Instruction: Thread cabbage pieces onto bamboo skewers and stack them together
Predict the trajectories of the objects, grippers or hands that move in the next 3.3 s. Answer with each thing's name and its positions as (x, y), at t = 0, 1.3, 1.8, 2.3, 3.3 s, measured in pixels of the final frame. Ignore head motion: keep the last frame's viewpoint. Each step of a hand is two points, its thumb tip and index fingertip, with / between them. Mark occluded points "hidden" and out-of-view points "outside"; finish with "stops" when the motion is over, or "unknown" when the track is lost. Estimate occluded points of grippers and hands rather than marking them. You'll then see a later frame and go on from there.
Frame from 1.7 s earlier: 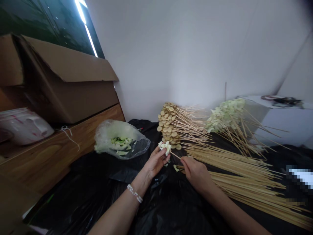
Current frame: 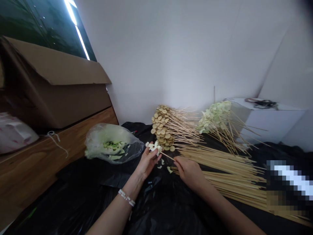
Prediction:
bamboo skewer loaded with cabbage: (162, 153) (220, 114) (221, 113) hidden hidden
left hand: (158, 150)/(154, 142) (160, 150)/(161, 147) (160, 150)/(161, 147) (161, 152)/(162, 148) (168, 170)/(171, 164)
right hand: (176, 162)/(175, 165) (223, 113)/(225, 113) (224, 112)/(227, 113) (228, 106)/(221, 103) (214, 172)/(211, 170)

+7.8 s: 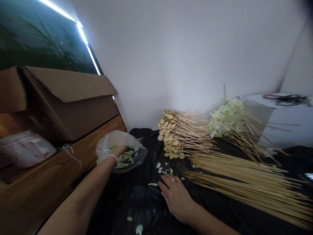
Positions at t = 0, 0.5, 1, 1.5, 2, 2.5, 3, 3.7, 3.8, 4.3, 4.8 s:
handful of cabbage pieces: hidden (126, 153) (128, 174) (169, 181) (163, 192) stops
pale triangular cabbage piece: hidden hidden hidden hidden hidden (170, 183) (165, 162) (162, 156) (164, 156) (172, 167) (182, 175)
right hand: (161, 192)/(157, 184) (163, 192)/(158, 185) (166, 179)/(163, 176) (196, 148)/(191, 152) (181, 169)/(173, 169) (173, 183)/(171, 181) (177, 172)/(172, 163) (177, 171)/(173, 169) (179, 167)/(176, 166) (175, 170)/(174, 169) (179, 176)/(176, 173)

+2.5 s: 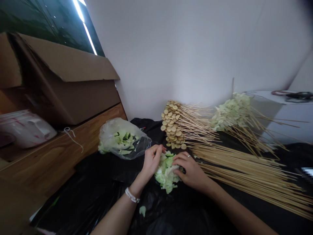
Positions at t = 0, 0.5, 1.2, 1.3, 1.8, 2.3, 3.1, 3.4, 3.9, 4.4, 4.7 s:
pale triangular cabbage piece: (172, 170) (168, 150) (165, 145) (166, 145) (175, 155) (185, 162) (189, 184) stops
small green cabbage piece: hidden hidden hidden hidden hidden hidden (170, 162) (169, 156) (169, 150) (166, 150) (166, 149)
left hand: (162, 146)/(166, 154) (165, 147)/(165, 148) (161, 144)/(162, 143) (163, 145)/(163, 144) (177, 160)/(175, 155) (175, 166)/(173, 169) (175, 168)/(174, 159) (174, 160)/(171, 154) (172, 155)/(169, 142) (169, 152)/(168, 147) (169, 151)/(168, 146)
right hand: (175, 170)/(173, 168) (179, 160)/(175, 152) (179, 159)/(175, 158) (182, 156)/(178, 155) (178, 158)/(177, 157) (184, 163)/(180, 160) (187, 179)/(182, 175) (184, 159)/(182, 161) (180, 159)/(176, 154) (183, 164)/(179, 164) (182, 164)/(178, 156)

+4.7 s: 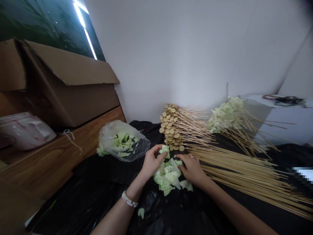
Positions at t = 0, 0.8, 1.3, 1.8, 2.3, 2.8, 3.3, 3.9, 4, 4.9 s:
broad green cabbage leaf: hidden (173, 156) (163, 147) (169, 152) (174, 158) (176, 178) (172, 155) (173, 158) (169, 154) (167, 151)
left hand: (167, 153)/(167, 148) (171, 156)/(168, 153) (162, 147)/(158, 147) (167, 151)/(165, 150) (176, 164)/(173, 162) (174, 189)/(173, 183) (169, 153)/(169, 152) (175, 158)/(171, 157) (171, 153)/(167, 154) (167, 150)/(163, 151)
right hand: (181, 166)/(176, 157) (180, 153)/(178, 147) (180, 157)/(181, 159) (174, 160)/(173, 159) (173, 163)/(176, 162) (181, 187)/(179, 182) (179, 162)/(177, 153) (181, 161)/(179, 155) (188, 154)/(186, 151) (188, 151)/(186, 152)

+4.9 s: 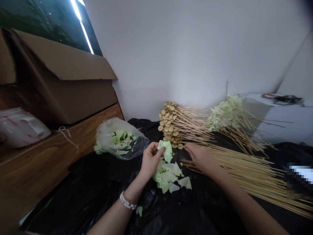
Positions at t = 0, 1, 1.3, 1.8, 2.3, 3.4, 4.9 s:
broad green cabbage leaf: (166, 149) (167, 149) (168, 149) (166, 150) (167, 151) (169, 151) (172, 146)
bamboo skewer: (210, 163) (210, 176) (215, 179) (210, 177) (207, 177) (205, 176) (203, 165)
left hand: (166, 149)/(162, 149) (168, 150)/(163, 148) (171, 153)/(167, 151) (168, 149)/(165, 149) (168, 151)/(167, 150) (170, 153)/(168, 154) (157, 144)/(152, 144)
right hand: (187, 149)/(184, 151) (183, 159)/(174, 150) (183, 160)/(175, 153) (179, 158)/(175, 157) (178, 159)/(176, 162) (179, 159)/(177, 162) (181, 154)/(178, 154)

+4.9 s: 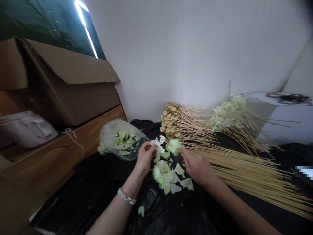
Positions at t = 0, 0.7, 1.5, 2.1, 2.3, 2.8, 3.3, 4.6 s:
broad green cabbage leaf: (174, 146) (172, 153) (171, 152) (171, 153) (171, 153) (179, 145) (180, 144) (173, 152)
bamboo skewer: (205, 166) (205, 173) (203, 174) (201, 173) (202, 174) (207, 169) (208, 168) (202, 173)
ragged white cabbage piece: (158, 144) (158, 142) (159, 143) (162, 144) (163, 144) (172, 141) (175, 139) (166, 148)
left hand: (158, 145)/(154, 145) (157, 144)/(154, 144) (158, 144)/(155, 146) (160, 145)/(161, 144) (161, 144)/(163, 146) (165, 148)/(165, 147) (180, 174)/(181, 172) (156, 142)/(160, 143)
right hand: (183, 155)/(180, 155) (182, 161)/(180, 163) (181, 161)/(178, 161) (180, 161)/(177, 162) (180, 161)/(178, 163) (185, 153)/(182, 154) (186, 151)/(185, 153) (182, 159)/(179, 161)

